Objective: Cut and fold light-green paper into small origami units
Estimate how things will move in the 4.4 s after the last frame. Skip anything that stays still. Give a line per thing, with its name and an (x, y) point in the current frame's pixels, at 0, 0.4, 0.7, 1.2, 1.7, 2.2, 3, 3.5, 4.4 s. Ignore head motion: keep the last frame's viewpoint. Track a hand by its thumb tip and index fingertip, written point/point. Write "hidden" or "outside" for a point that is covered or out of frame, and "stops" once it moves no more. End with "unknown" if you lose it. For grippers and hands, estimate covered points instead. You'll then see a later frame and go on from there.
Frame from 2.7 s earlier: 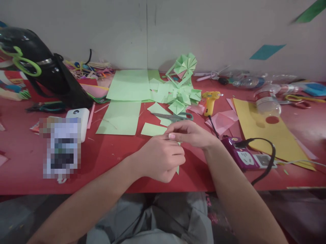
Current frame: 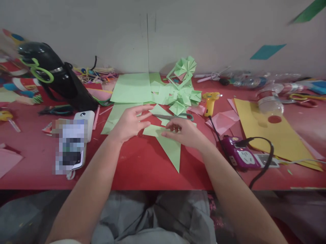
pointed light-green paper sheet: (169, 144) (168, 143) (169, 144) (174, 150) (176, 152) (177, 152) (177, 153) (178, 154) (173, 152)
left hand: (156, 124)/(157, 109) (150, 126)/(154, 117) (153, 126)/(156, 122) (159, 132)/(160, 134) (159, 133)/(161, 133) (157, 132)/(159, 132) (156, 134)/(160, 134) (154, 132)/(157, 133) (157, 127)/(158, 132)
right hand: (160, 134)/(166, 130) (161, 134)/(167, 130) (162, 136)/(167, 129) (164, 133)/(162, 135) (163, 134)/(162, 137) (165, 133)/(164, 137) (166, 135)/(164, 138) (166, 134)/(166, 139) (166, 134)/(167, 136)

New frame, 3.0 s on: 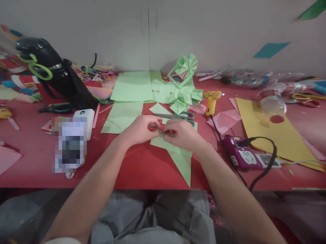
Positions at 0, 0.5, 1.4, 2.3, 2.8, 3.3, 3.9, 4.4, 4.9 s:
pointed light-green paper sheet: (178, 152) (179, 153) (174, 151) (161, 134) (159, 134) (159, 131) (160, 121) (159, 121) (157, 124)
left hand: (156, 133)/(160, 133) (154, 131)/(157, 131) (158, 126)/(158, 131) (143, 117)/(143, 120) (142, 115)/(142, 119) (146, 110)/(141, 106) (141, 118)/(143, 97) (153, 119)/(146, 98) (156, 127)/(152, 98)
right hand: (166, 134)/(165, 137) (167, 133)/(167, 138) (167, 133)/(167, 135) (172, 128)/(177, 131) (163, 130)/(161, 116) (163, 123)/(159, 119) (168, 116)/(168, 114) (167, 117)/(167, 116) (165, 117)/(164, 115)

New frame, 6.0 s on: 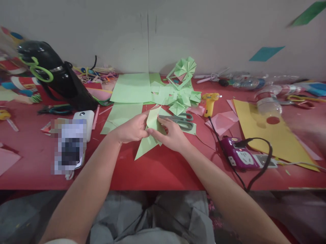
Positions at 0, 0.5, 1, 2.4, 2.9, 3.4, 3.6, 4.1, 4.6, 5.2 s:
pointed light-green paper sheet: (151, 136) (152, 139) (152, 136) (155, 139) (155, 139) (155, 139) (155, 139) (155, 138) (164, 143) (162, 121)
right hand: (148, 130)/(154, 128) (149, 127)/(158, 131) (156, 122)/(161, 130) (164, 126)/(173, 130) (167, 123)/(171, 128) (167, 122)/(171, 128) (167, 123)/(171, 128) (163, 130)/(166, 129) (172, 124)/(160, 119) (171, 120)/(171, 119)

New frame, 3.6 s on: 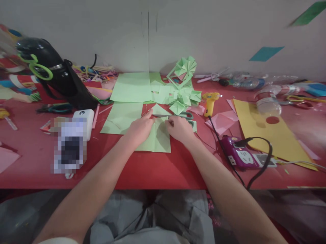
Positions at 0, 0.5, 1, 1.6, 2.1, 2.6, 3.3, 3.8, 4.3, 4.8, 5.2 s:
pointed light-green paper sheet: (155, 138) (155, 138) (164, 143) (162, 120) (162, 126) (158, 137) (152, 106) (160, 138) (164, 140) (163, 140) (163, 134)
left hand: (144, 126)/(155, 121) (143, 126)/(156, 119) (160, 116)/(158, 107) (147, 111)/(145, 113) (146, 112)/(144, 104) (152, 120)/(154, 114) (156, 111)/(156, 104) (150, 119)/(154, 110) (155, 132)/(161, 123) (155, 132)/(161, 124) (153, 128)/(158, 120)
right hand: (167, 122)/(171, 128) (163, 130)/(166, 128) (173, 123)/(161, 118) (171, 119)/(172, 118) (168, 121)/(173, 127) (166, 129)/(165, 127) (172, 110)/(172, 100) (168, 123)/(165, 120) (168, 122)/(169, 122) (171, 123)/(172, 126) (168, 122)/(176, 129)

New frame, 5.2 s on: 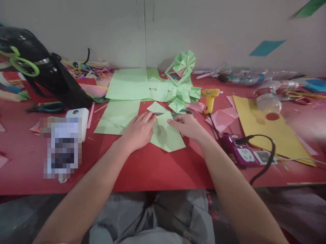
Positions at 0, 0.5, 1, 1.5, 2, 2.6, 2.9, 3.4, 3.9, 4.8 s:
pointed light-green paper sheet: (161, 134) (156, 129) (156, 129) (155, 129) (155, 127) (155, 127) (155, 125) (154, 122) (153, 123) (151, 123)
left hand: (151, 127)/(156, 118) (155, 128)/(157, 119) (154, 128)/(156, 120) (154, 128)/(157, 120) (153, 126)/(155, 117) (154, 127)/(155, 117) (158, 128)/(154, 116) (156, 128)/(154, 115) (155, 131)/(154, 116) (155, 135)/(151, 115)
right hand: (166, 121)/(176, 127) (167, 121)/(175, 128) (169, 123)/(177, 129) (169, 122)/(177, 128) (167, 122)/(176, 130) (165, 122)/(175, 130) (167, 124)/(175, 132) (164, 127)/(177, 136) (164, 132)/(176, 139) (163, 135)/(175, 140)

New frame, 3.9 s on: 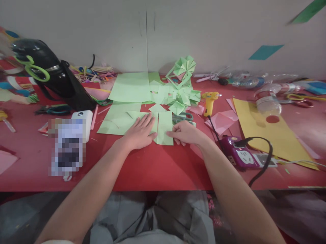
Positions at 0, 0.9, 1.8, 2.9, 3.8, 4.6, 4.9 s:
pointed light-green paper sheet: (154, 125) (152, 125) (146, 127) (149, 120) (154, 112) (162, 107) (161, 107)
rectangular light-green paper strip: (165, 128) (165, 125) (159, 120) (162, 96) stops
left hand: (156, 132)/(155, 118) (156, 136)/(152, 117) (157, 116)/(155, 109) (144, 119)/(147, 110) (149, 111)/(146, 100) (167, 131)/(171, 116) (161, 123)/(167, 115)
right hand: (164, 134)/(176, 141) (163, 137)/(175, 142) (162, 142)/(167, 143) (170, 90)/(180, 95) unknown

